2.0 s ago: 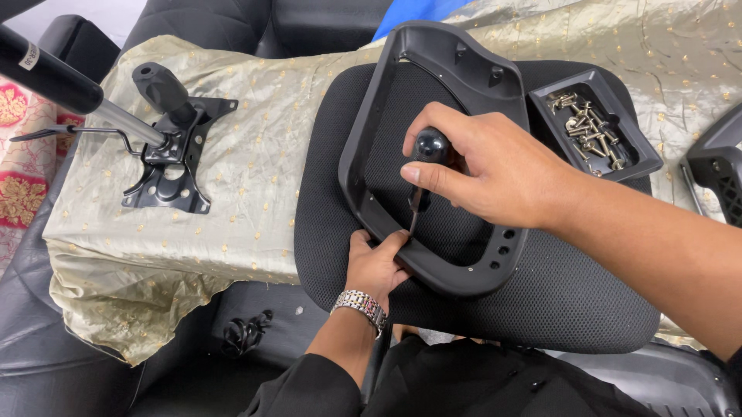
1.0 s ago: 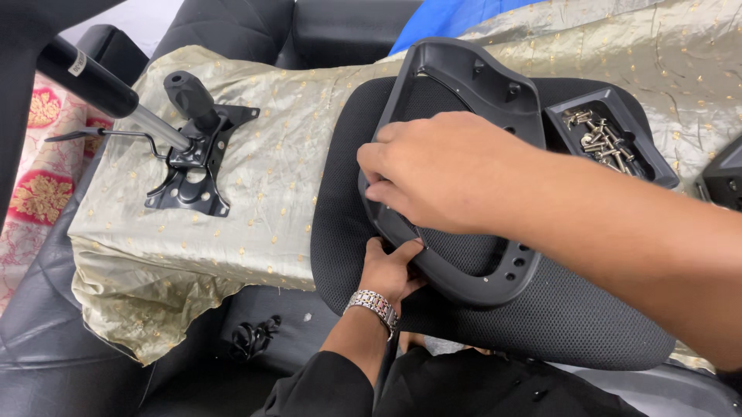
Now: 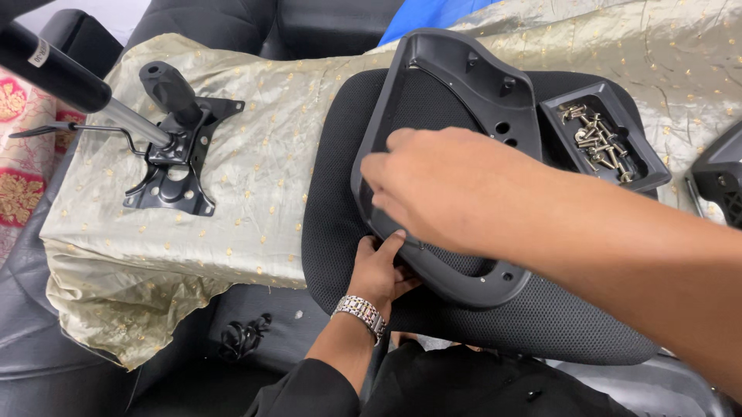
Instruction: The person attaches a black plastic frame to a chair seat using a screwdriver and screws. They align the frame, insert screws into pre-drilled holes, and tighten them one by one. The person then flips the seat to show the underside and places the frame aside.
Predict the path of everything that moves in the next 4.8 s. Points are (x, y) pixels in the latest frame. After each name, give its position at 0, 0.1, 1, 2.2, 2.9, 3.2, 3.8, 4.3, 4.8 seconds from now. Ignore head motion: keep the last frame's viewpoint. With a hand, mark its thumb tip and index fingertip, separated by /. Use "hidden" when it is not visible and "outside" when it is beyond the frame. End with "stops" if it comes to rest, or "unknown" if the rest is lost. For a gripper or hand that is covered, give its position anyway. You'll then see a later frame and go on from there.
black plastic armrest frame: (493, 112) (490, 108) (490, 113) (492, 104) (489, 113) (492, 116) (495, 123) (505, 142) (504, 145)
black-handled screwdriver: (417, 237) (417, 238) (418, 208) (425, 218) (419, 226) (414, 212) (417, 246) (552, 142) (565, 209)
left hand: (399, 231)/(388, 235) (399, 231)/(392, 235) (401, 231)/(395, 234) (401, 234)/(390, 234) (398, 233)/(392, 235) (396, 234)/(390, 238) (393, 234)/(388, 237) (398, 231)/(383, 236) (380, 226)/(381, 241)
right hand: (394, 206)/(402, 195) (389, 211)/(391, 196) (416, 222)/(407, 204) (414, 215)/(416, 182) (402, 219)/(415, 186) (413, 225)/(408, 199) (400, 225)/(405, 188) (607, 115)/(591, 123) (568, 253)/(586, 195)

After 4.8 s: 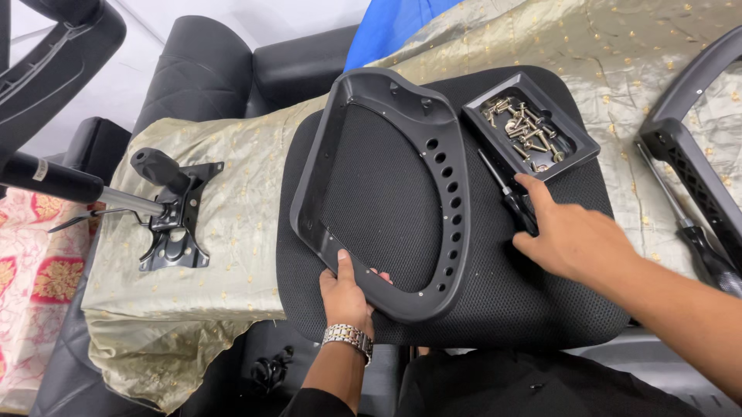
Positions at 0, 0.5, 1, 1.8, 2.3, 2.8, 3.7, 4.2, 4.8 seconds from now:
black plastic armrest frame: (441, 151) (446, 157) (447, 156) (453, 153) (515, 119) outside outside outside outside
black-handled screwdriver: (510, 197) (501, 219) (547, 218) (624, 218) stops
black tray of screws: (529, 130) (529, 130) (529, 130) (528, 135) (565, 132) outside outside stops
left hand: (340, 250)/(351, 262) (339, 254)/(348, 264) (336, 248)/(341, 264) (333, 247)/(350, 264) (351, 206)/(373, 223) (499, 145)/(501, 177) (726, 178)/(654, 186) (673, 251)/(632, 252) (396, 225)/(378, 204)
right hand: (514, 240)/(525, 180) (534, 182)/(565, 215) (552, 262)/(574, 269) (575, 154)/(597, 143) (616, 148)/(624, 146) outside outside outside (599, 230)/(597, 206)

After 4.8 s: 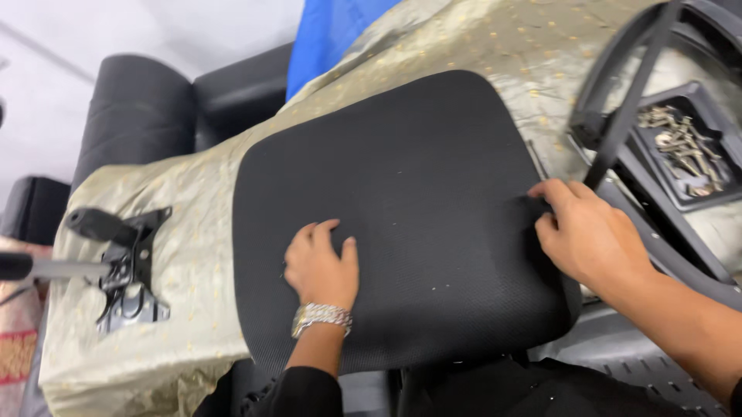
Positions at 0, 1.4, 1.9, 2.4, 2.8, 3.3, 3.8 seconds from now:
black chair seat cushion: (400, 226) (412, 174) outside (409, 91) (415, 186) (413, 238) (407, 237)
left hand: (349, 243)/(329, 223) (197, 229)/(214, 210) outside/(126, 153) (99, 120)/(153, 182) (183, 153)/(191, 182) (224, 223)/(224, 226) (257, 219)/(241, 207)
right hand: (543, 218)/(540, 192) (593, 119)/(565, 73) unknown

